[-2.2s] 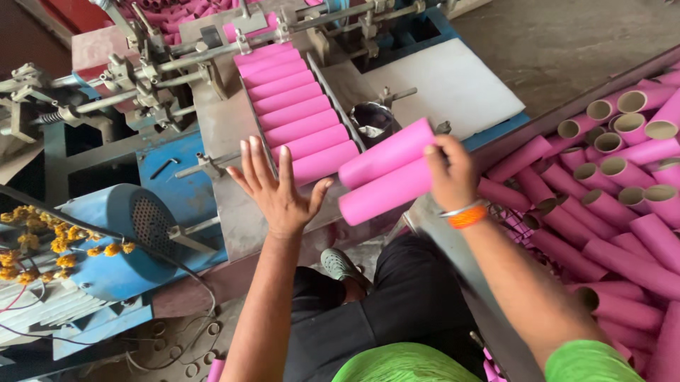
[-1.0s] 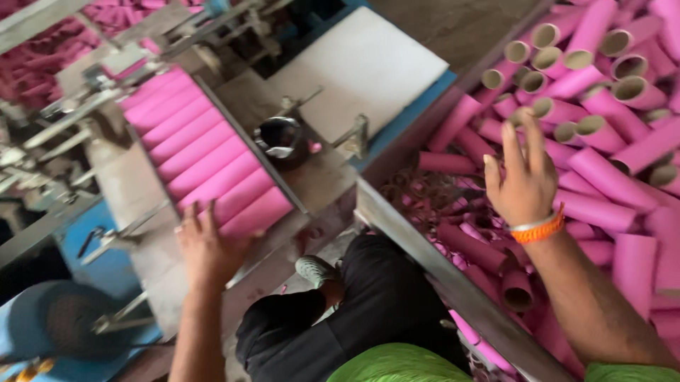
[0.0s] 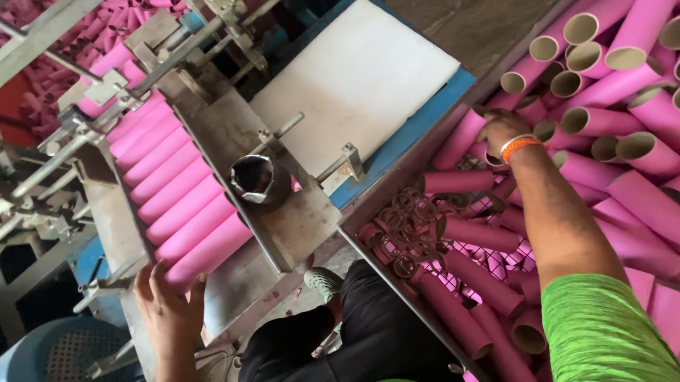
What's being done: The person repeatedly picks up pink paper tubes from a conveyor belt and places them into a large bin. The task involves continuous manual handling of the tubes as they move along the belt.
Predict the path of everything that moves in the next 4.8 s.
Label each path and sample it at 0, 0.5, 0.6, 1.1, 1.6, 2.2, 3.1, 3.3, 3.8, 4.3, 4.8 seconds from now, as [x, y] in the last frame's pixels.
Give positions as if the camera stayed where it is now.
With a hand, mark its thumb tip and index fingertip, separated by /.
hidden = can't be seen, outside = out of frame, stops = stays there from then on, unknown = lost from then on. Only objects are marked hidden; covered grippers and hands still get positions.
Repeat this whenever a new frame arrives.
pair of pink paper tubes: [202, 242] [191, 251] [191, 250] [163, 226] [163, 226] [163, 226] hidden hidden hidden hidden hidden
pair of pink paper tubes: [508, 138] [436, 189] [418, 190] [227, 260] [210, 268] [203, 266] [186, 246] [181, 247] [156, 255] [140, 236] [140, 236]
pair of pink paper tubes: hidden hidden hidden hidden hidden [451, 216] [442, 209] [471, 180] [262, 236] [218, 255] [196, 266]
left hand: [204, 276]/[161, 260] [194, 283]/[154, 272] [191, 280]/[151, 271] [235, 312]/[197, 267] [223, 301]/[178, 266] [187, 285]/[151, 268] [184, 288]/[155, 272] [185, 284]/[153, 271] [186, 296]/[154, 269] [228, 294]/[204, 272] [206, 299]/[171, 267]
right hand: [488, 149]/[478, 143] [498, 184]/[463, 177] [475, 191]/[450, 157] [263, 238]/[228, 219] [448, 210]/[449, 189] [457, 216]/[493, 208] [473, 196]/[476, 182] [501, 162]/[496, 146] [277, 210]/[269, 185] [268, 206]/[271, 197] [526, 241]/[537, 224]

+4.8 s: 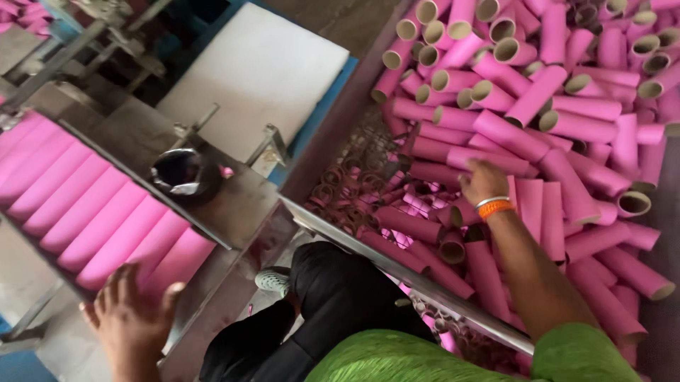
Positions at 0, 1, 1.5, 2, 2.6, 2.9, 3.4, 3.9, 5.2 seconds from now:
pair of pink paper tubes: [159, 258] [146, 240] [140, 236] [113, 244] [96, 217] [96, 217] hidden hidden hidden
pair of pink paper tubes: hidden [455, 146] [373, 104] [218, 205] [181, 236] [163, 248] [147, 243] [142, 242] [105, 217]
pair of pink paper tubes: hidden hidden hidden hidden hidden hidden [491, 215] [481, 206] [182, 245]
left hand: [182, 282]/[134, 261] [154, 280]/[115, 269] [149, 273]/[109, 265] [161, 286]/[106, 261] [200, 271]/[162, 242] [186, 273]/[138, 248] [152, 268]/[111, 263] [158, 276]/[109, 267] [199, 280]/[163, 258]
right hand: [455, 177]/[460, 162] [431, 137]/[431, 124] [401, 90]/[405, 80] [214, 180]/[219, 172] [312, 151]/[317, 145] [471, 159]/[475, 152] [476, 196]/[477, 178] [463, 186]/[459, 186] [221, 192]/[219, 184]

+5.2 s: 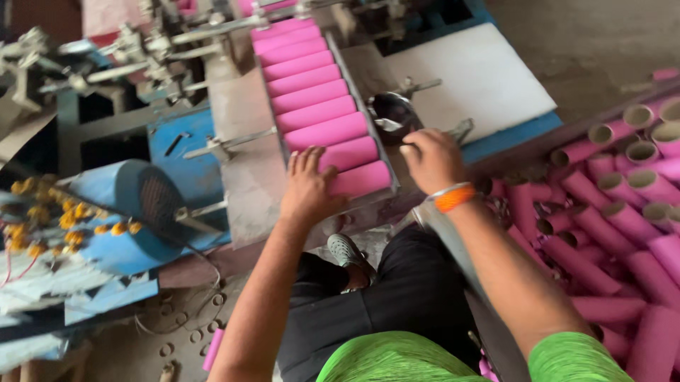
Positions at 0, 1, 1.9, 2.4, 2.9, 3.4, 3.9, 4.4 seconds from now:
pair of pink paper tubes: [345, 170] [326, 165] [329, 141] [327, 145] [313, 121] hidden hidden hidden
pair of pink paper tubes: hidden [520, 206] [581, 177] [416, 169] [333, 166] [320, 175] [322, 181] [328, 158]
left hand: [348, 202]/[336, 169] [325, 177]/[310, 155] [318, 164]/[307, 149] [316, 160]/[309, 159] [339, 196]/[323, 164] [315, 189]/[294, 167] [336, 163]/[317, 143] [326, 168]/[308, 153]
right hand: [410, 150]/[414, 143] [484, 219]/[481, 204] [630, 186]/[652, 172] [458, 148]/[466, 126] [392, 146]/[395, 139] [605, 313]/[612, 300] [655, 331]/[646, 322] [632, 299]/[623, 282]

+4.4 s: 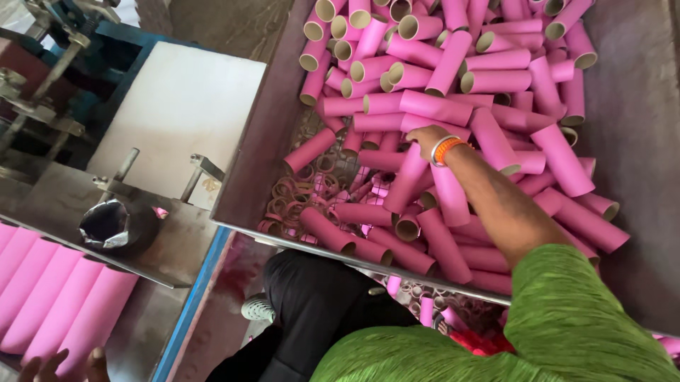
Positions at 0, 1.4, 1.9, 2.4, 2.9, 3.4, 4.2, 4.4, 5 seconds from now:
pair of pink paper tubes: [83, 315] [20, 312] hidden hidden hidden hidden hidden hidden hidden
pair of pink paper tubes: [428, 183] [112, 307] [101, 319] [96, 319] [71, 302] [64, 315] [21, 306] [21, 306] hidden
pair of pink paper tubes: hidden hidden hidden hidden [342, 179] [331, 200] [99, 307] [97, 311] [86, 316]
left hand: [99, 319]/[60, 331] [136, 341]/[94, 336] [94, 347]/[40, 359] [81, 361]/[43, 369] [83, 347]/[45, 359] [72, 347]/[31, 362] [130, 339]/[89, 333] [135, 330]/[96, 326] [66, 342]/[24, 348]
right hand: [419, 146]/[406, 140] [134, 235]/[127, 232] [388, 181]/[386, 173] [357, 173]/[356, 168] [338, 180]/[327, 179] [307, 175]/[297, 172] [104, 262]/[92, 253] [155, 207]/[152, 198] [367, 220]/[347, 204]

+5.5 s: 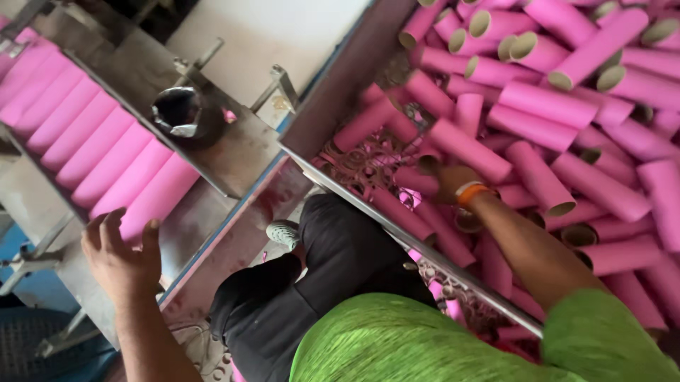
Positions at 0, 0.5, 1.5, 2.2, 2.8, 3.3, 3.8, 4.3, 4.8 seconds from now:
pair of pink paper tubes: [146, 191] [109, 214] [94, 190] hidden hidden hidden hidden hidden hidden
pair of pink paper tubes: [446, 175] [338, 146] [168, 215] [165, 209] [155, 195] [144, 191] [137, 193] [102, 182] [102, 182]
pair of pink paper tubes: hidden hidden hidden [384, 131] [383, 129] [398, 119] [347, 78] [181, 195] [169, 193]
left hand: [154, 222]/[124, 217] [213, 245]/[144, 207] [157, 248]/[123, 234] [158, 230]/[118, 220] [161, 232]/[126, 226] [157, 229]/[123, 223] [148, 226]/[121, 219] [168, 232]/[132, 219] [188, 230]/[146, 208]
right hand: [434, 196]/[428, 169] [414, 173]/[365, 125] [214, 221]/[170, 214] [430, 150]/[431, 132] [394, 127]/[408, 116] [379, 113]/[376, 108] [352, 51]/[341, 20] [191, 156]/[181, 142] [385, 95]/[386, 86]

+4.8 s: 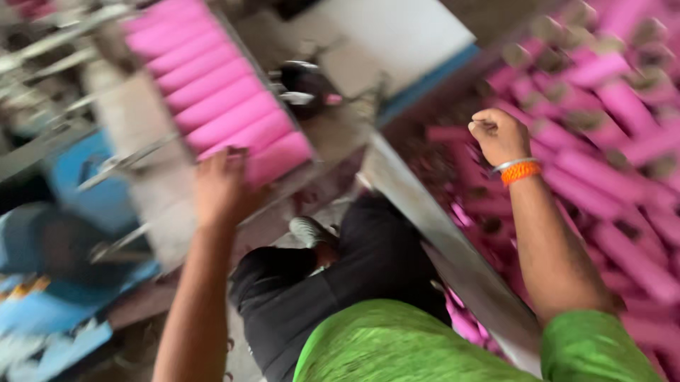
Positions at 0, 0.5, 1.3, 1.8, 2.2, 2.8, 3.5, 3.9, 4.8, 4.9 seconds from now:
pair of pink paper tubes: [260, 149] [250, 147] [250, 139] [245, 139] [237, 138] [230, 120] hidden hidden hidden hidden
pair of pink paper tubes: hidden [488, 181] [507, 136] [386, 124] [321, 151] [264, 163] [250, 154] [244, 130] [244, 138] [240, 143]
pair of pink paper tubes: hidden hidden hidden hidden hidden hidden [511, 202] [506, 199] [479, 126] [426, 134]
left hand: [268, 186]/[244, 153] [248, 175]/[229, 158] [256, 177]/[235, 162] [255, 178]/[235, 164] [260, 189]/[236, 167] [271, 203]/[247, 178] [224, 175]/[208, 161] [226, 172]/[212, 160] [246, 174]/[223, 157] [245, 175]/[222, 159]
right hand: [473, 130]/[476, 123] [477, 194]/[487, 184] [548, 147]/[543, 143] [431, 97]/[436, 70] [352, 121]/[341, 100] [428, 128]/[424, 118] [491, 231]/[488, 220] [479, 220]/[476, 209] [549, 112]/[540, 108] [484, 111]/[479, 106]

